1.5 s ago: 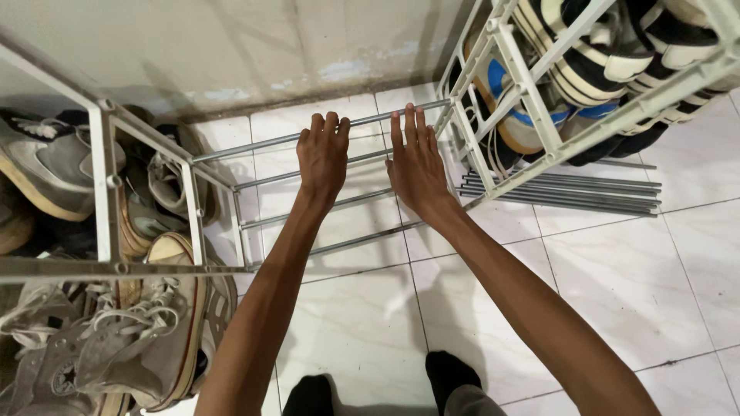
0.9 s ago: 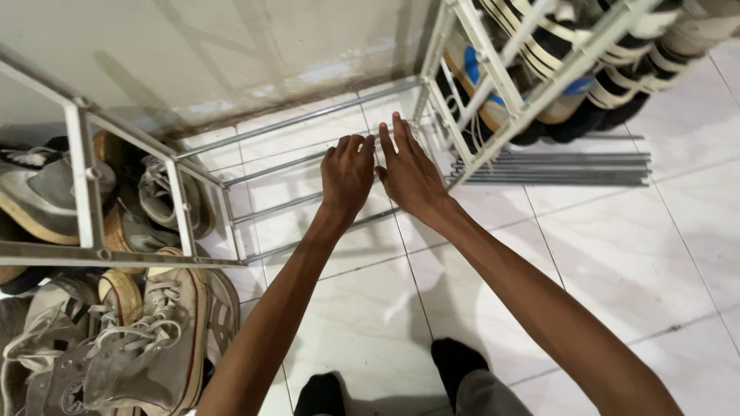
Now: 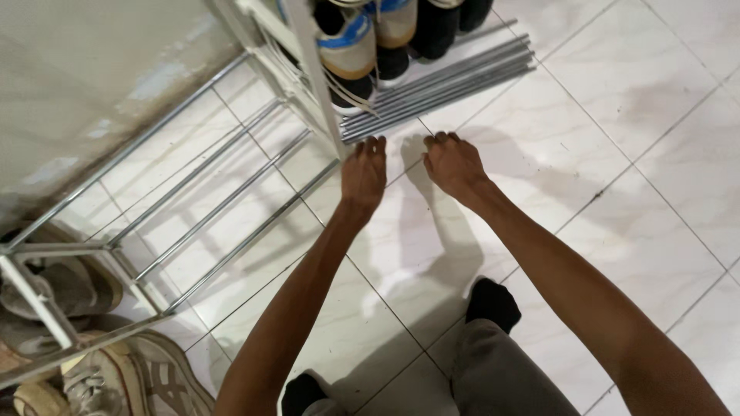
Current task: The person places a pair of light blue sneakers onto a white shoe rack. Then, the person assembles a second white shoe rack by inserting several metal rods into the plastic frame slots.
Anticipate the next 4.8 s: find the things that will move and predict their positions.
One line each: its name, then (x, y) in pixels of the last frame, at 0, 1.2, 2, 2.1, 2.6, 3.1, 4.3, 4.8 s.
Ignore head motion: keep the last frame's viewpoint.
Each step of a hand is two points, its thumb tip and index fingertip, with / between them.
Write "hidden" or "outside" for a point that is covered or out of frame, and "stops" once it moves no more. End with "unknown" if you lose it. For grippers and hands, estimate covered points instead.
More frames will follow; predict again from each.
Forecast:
gray metal rod: hidden (448, 113) (450, 133) (447, 141) (314, 187) (187, 209) (130, 199) (139, 205)
left hand: (379, 156)/(380, 138) (378, 156)/(381, 138) (372, 181)/(380, 161) (359, 188)/(369, 170) (221, 223)/(221, 202) (89, 277)/(74, 251) (83, 302)/(2, 301) (94, 298)/(21, 297)
right hand: (426, 156)/(430, 146) (431, 131)/(420, 113) (435, 152)/(418, 142) (429, 161)/(412, 153) (282, 201)/(271, 190) (145, 234)/(131, 229) (67, 256)/(65, 245) (71, 262)/(65, 251)

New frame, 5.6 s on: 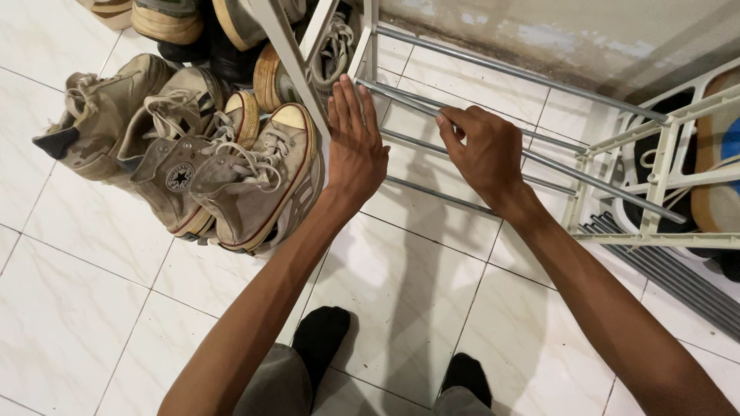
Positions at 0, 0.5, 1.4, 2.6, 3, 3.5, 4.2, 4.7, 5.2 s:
gray metal rod: (519, 150) (520, 152) (535, 137) (522, 131) (521, 120) (527, 116) (510, 116) (502, 117) (492, 122)
left hand: (384, 143)/(358, 89) (379, 140)/(360, 88) (381, 142)/(359, 87) (377, 131)/(369, 77) (389, 135)/(369, 76) (389, 137)/(375, 78) (378, 131)/(380, 77) (440, 129)/(448, 91) (579, 159)/(600, 139)
right hand: (438, 118)/(442, 116) (440, 117)/(443, 117) (439, 114)/(449, 109) (434, 103)/(437, 116) (427, 105)/(431, 98) (419, 99)/(425, 97) (415, 99)/(427, 98) (506, 101)/(509, 105) (588, 183)/(648, 158)

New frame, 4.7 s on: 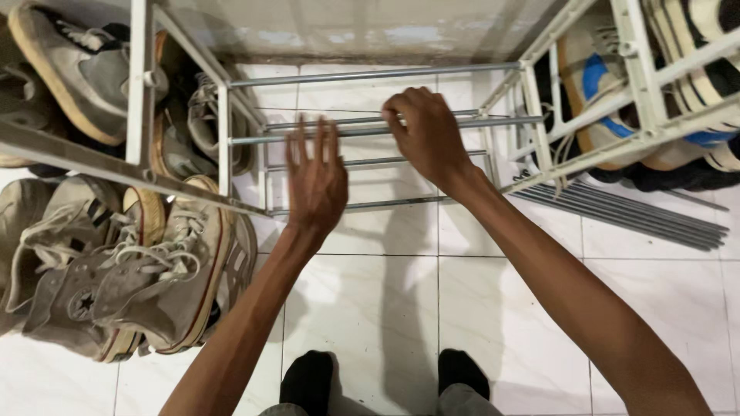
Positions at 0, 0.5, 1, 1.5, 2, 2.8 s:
gray metal rod: (387, 129) (385, 134) (378, 138) (376, 135) (374, 137) (370, 138)
left hand: (339, 157)/(331, 119) (477, 141)/(487, 117) (482, 134)/(496, 119) (479, 130)/(495, 116) (475, 131)/(492, 118) (478, 132)/(488, 119)
right hand: (385, 114)/(390, 116) (495, 160)/(535, 121) (520, 173)/(537, 137) (522, 171)/(539, 133) (526, 178)/(539, 137) (509, 171)/(531, 127)

